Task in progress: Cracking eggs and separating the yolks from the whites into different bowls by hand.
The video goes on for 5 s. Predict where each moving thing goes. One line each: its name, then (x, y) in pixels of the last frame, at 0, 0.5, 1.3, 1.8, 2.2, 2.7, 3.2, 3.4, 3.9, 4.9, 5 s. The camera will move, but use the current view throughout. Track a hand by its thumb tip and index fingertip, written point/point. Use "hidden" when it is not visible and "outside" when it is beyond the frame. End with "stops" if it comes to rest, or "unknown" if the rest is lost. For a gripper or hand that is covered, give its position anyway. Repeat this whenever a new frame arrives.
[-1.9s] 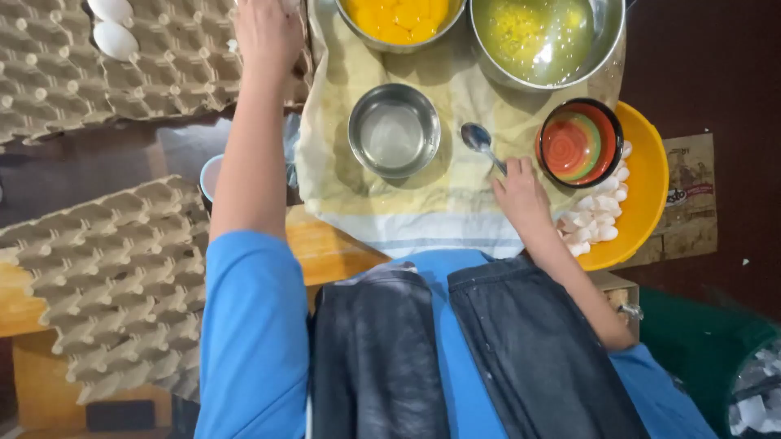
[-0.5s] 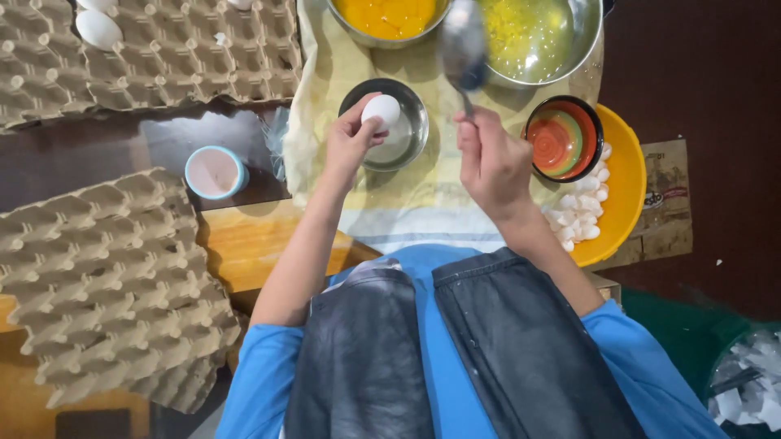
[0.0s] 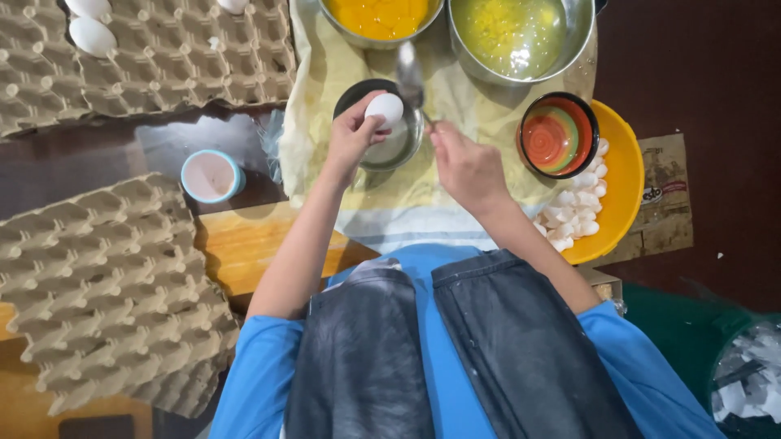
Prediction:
metal spoon: (417, 102) (422, 111) (411, 118) (472, 155) stops
small eggshell cap: hidden hidden hidden hidden hidden hidden (396, 95) (405, 89) (412, 53) (422, 105) (424, 110)
left hand: (382, 116)/(380, 94) (379, 115)/(379, 92) (383, 118)/(381, 94) (381, 116)/(380, 87) (384, 126)/(385, 92) (379, 120)/(382, 93) (369, 124)/(371, 90) stops
right hand: (433, 141)/(434, 132) (433, 144)/(433, 131) (422, 150)/(418, 141) (479, 169)/(489, 157) (387, 127)/(381, 109) (382, 124)/(378, 114) (396, 99)/(381, 96) (404, 86)/(387, 67) (405, 73)/(391, 28) (436, 98)/(415, 78) (432, 105)/(416, 82)

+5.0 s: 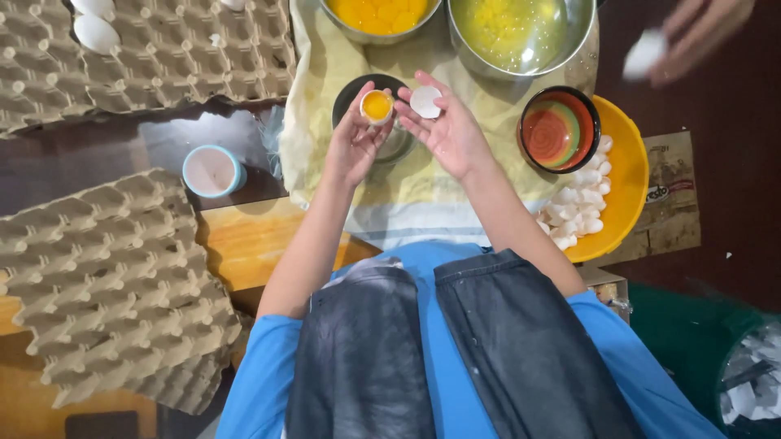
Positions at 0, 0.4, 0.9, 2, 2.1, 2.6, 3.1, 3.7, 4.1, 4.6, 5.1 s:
white egg (main shell): (376, 107) (378, 109) (375, 109) (360, 104) (360, 105) (368, 103) (374, 105) (384, 106) (382, 101) (374, 113) (367, 119)
small eggshell cap: (426, 102) (433, 105) (397, 92) (443, 128) (451, 130) (619, 126) (618, 188) hidden hidden hidden hidden
egg yolk: (376, 105) (378, 106) (375, 108) (360, 101) (360, 102) (368, 101) (374, 103) (385, 106) (384, 102) (381, 107) (375, 103)
left hand: (368, 119)/(372, 86) (371, 119)/(376, 87) (367, 115)/(370, 89) (355, 117)/(356, 82) (356, 119)/(357, 83) (363, 117)/(365, 82) (367, 117)/(370, 83) (378, 120)/(377, 83) (380, 118)/(374, 80) (370, 81)/(391, 66) (369, 85)/(378, 80)
right hand: (433, 97)/(418, 75) (423, 101)/(418, 94) (385, 100)/(373, 78) (418, 137)/(438, 119) (432, 134)/(449, 120) (586, 120)/(617, 105) (606, 185)/(651, 166) (442, 124)/(435, 112) (386, 125)/(384, 115) (379, 131)/(380, 125) (382, 124)/(378, 129)

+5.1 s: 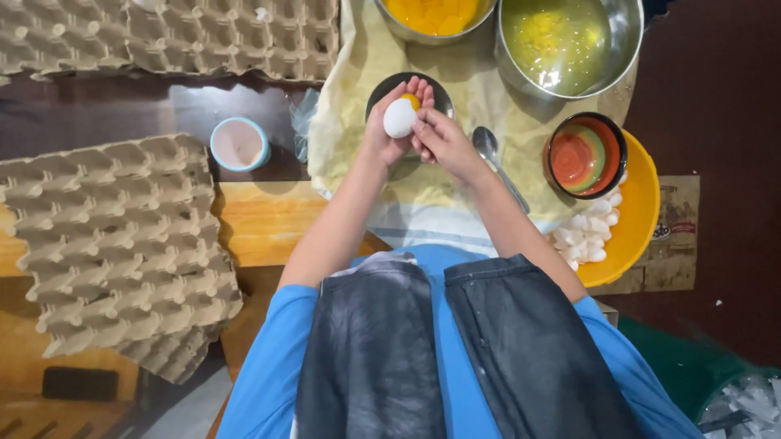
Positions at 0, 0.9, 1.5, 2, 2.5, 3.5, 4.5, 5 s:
white egg (main shell): (400, 117) (407, 101) (487, 58) (627, 110) (629, 221) hidden hidden hidden
egg yolk: (410, 102) (407, 110) (404, 114) (402, 115) (403, 120) (408, 120) (412, 120) (422, 118)
left hand: (406, 84)/(416, 81) (402, 93)/(418, 87) (405, 91)/(412, 88) (403, 92)/(409, 89) (404, 97)/(410, 95) (405, 97)/(421, 94) (380, 107)/(393, 96) (377, 105)/(385, 87)
right hand: (415, 124)/(411, 129) (427, 103)/(419, 108) (509, 75)/(491, 80) (626, 131)/(635, 123) (628, 228)/(629, 224) (590, 134)/(597, 126) (417, 97)/(400, 98) (426, 99)/(406, 99)

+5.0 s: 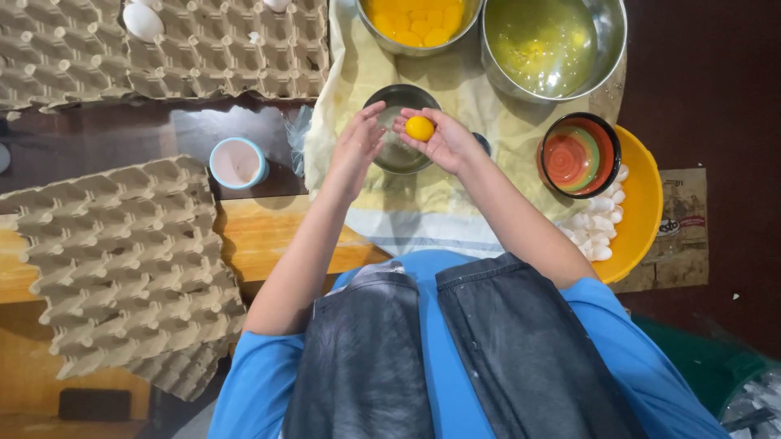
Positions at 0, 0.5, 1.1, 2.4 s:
egg yolk: (420, 128) (422, 120) (407, 126) (388, 129)
left hand: (374, 119)/(381, 101) (382, 90)/(409, 90) (406, 102)/(422, 104) (375, 104)/(402, 97)
right hand: (422, 109)/(403, 110) (422, 98)/(406, 101) (418, 93)/(405, 99) (417, 103)/(396, 115)

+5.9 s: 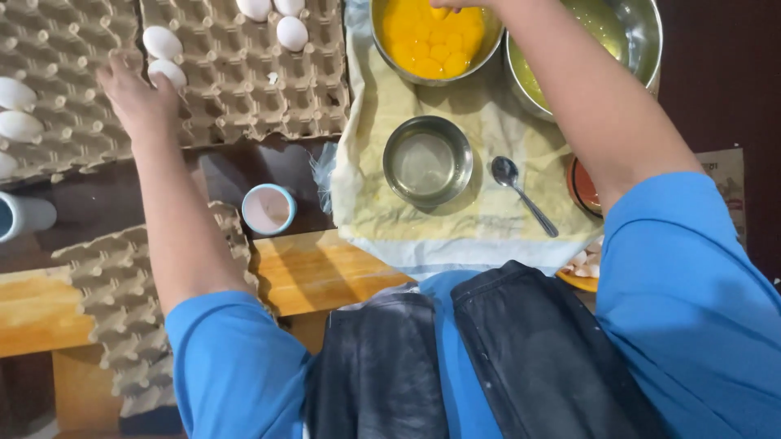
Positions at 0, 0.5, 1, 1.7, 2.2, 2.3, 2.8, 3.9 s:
white egg: (167, 76) (166, 73) (162, 79) (402, 170) (423, 190) stops
left hand: (151, 75)/(115, 55) (173, 84)/(141, 56) (171, 92)/(142, 65) (395, 166)/(396, 148) (417, 189)/(418, 172) stops

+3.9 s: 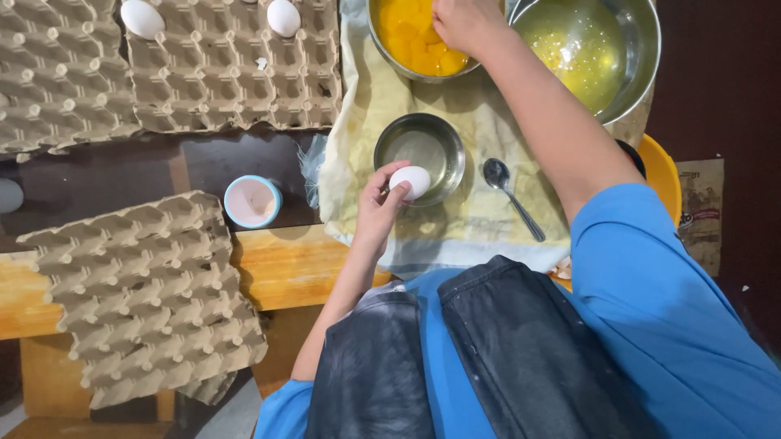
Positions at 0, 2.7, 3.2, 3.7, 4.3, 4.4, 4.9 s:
white egg: (410, 183) (414, 182) (416, 187) (415, 188) (414, 159) (419, 153) (422, 146)
left hand: (406, 184)/(407, 165) (414, 179)/(408, 157) (416, 183)/(410, 162) (413, 187)/(414, 167) (409, 158)/(410, 141) (411, 149)/(416, 133) (418, 149)/(420, 127)
right hand: (442, 17)/(454, 29) (411, 37)/(423, 42) unknown

